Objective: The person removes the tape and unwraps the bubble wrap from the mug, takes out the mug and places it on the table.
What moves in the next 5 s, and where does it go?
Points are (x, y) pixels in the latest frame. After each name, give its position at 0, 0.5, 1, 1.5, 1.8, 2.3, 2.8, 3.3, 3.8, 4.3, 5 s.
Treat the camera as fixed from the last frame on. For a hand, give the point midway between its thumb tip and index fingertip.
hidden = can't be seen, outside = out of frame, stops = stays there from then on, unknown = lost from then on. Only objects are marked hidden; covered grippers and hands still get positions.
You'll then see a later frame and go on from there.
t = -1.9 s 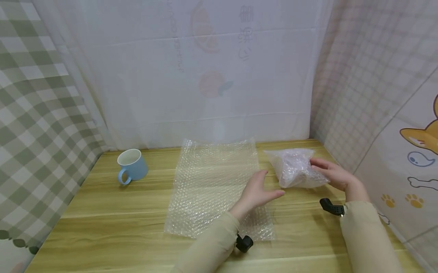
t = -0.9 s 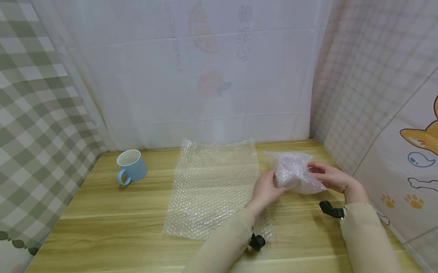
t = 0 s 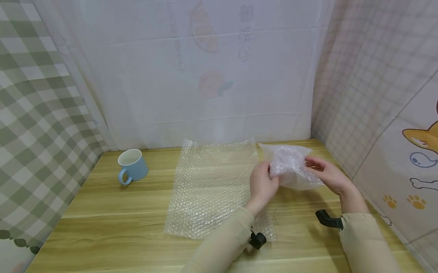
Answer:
pink mug: (288, 164) (276, 158) (268, 153) (266, 160) (260, 161) (248, 160) (240, 159) (232, 161) (226, 160) (223, 164) (219, 171)
whitish bubble wrap sheet: (290, 167) (279, 161) (267, 157) (266, 164) (259, 165) (247, 163) (239, 162) (232, 164) (226, 162) (221, 166) (219, 172)
left hand: (280, 176) (265, 167) (252, 163) (250, 165) (244, 165) (232, 163) (224, 162) (218, 162) (213, 160) (209, 164) (206, 173)
right hand: (309, 165) (300, 163) (294, 158) (281, 163) (276, 164) (264, 160) (256, 160) (247, 162) (241, 160) (236, 162) (233, 167)

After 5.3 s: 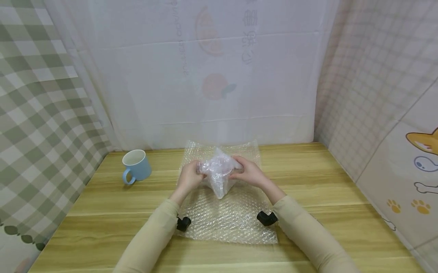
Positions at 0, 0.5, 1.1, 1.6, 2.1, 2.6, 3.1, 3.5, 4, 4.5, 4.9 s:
pink mug: (220, 173) (219, 173) (219, 174) (219, 175) (219, 176) (219, 176) (219, 178) (219, 181) stops
whitish bubble wrap sheet: (220, 174) (219, 174) (219, 178) (219, 179) (219, 180) (219, 181) (219, 183) (219, 185) stops
right hand: (234, 168) (234, 165) (216, 165) (212, 169) (215, 169) (216, 171) (213, 173) (211, 172) (214, 172) (214, 173) (208, 174)

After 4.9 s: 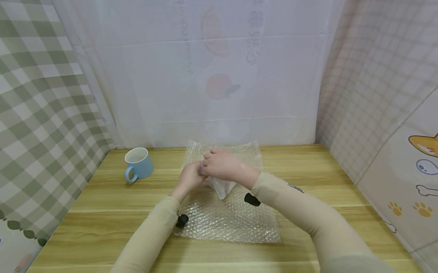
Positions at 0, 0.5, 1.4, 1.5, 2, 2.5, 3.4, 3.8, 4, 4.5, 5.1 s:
pink mug: (222, 182) (222, 183) (221, 173) stops
whitish bubble wrap sheet: (222, 186) (222, 187) (220, 179) (221, 178) (223, 173) (225, 171) (223, 174) (223, 174) stops
left hand: (210, 175) (209, 175) (209, 176) (209, 176) (209, 177) (209, 177) (208, 178) (209, 178) (209, 178) (212, 170) (213, 167)
right hand: (211, 174) (210, 175) (219, 160) (220, 157) (228, 144) (240, 132) (232, 161) (232, 171) stops

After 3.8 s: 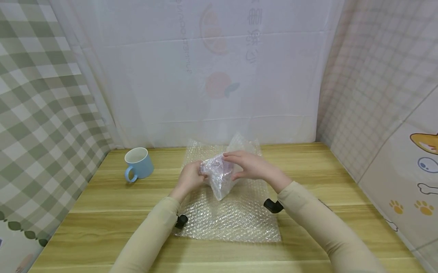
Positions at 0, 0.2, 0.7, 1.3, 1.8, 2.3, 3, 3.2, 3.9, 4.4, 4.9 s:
whitish bubble wrap sheet: (222, 174) (223, 174) (222, 175) (221, 176) (218, 180) stops
left hand: (209, 177) (209, 177) (212, 170) (213, 166) (198, 187) (190, 198) (192, 201) (190, 205) (197, 204) (213, 176) (219, 176)

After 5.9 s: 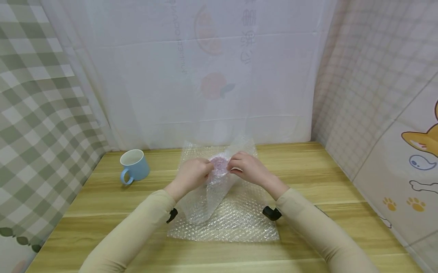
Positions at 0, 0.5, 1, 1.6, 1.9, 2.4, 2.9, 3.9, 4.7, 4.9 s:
left hand: (210, 173) (204, 165) (190, 156) (178, 163) (176, 168) (176, 160) (187, 155) (212, 168) stops

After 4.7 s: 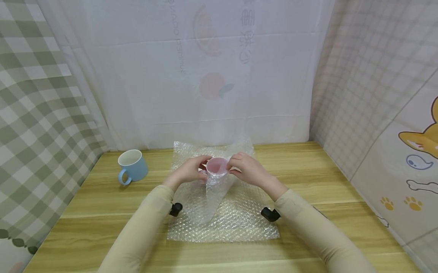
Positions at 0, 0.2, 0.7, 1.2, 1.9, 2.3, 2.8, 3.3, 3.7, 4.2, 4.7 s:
whitish bubble wrap sheet: (211, 184) (211, 184) (211, 184) (208, 192) (208, 191) (208, 189) (209, 189) (216, 190) stops
right hand: (232, 173) (232, 173) (223, 177) (211, 188) (215, 191) (219, 192) (220, 188) (232, 197) (241, 204) (251, 214) (251, 223)

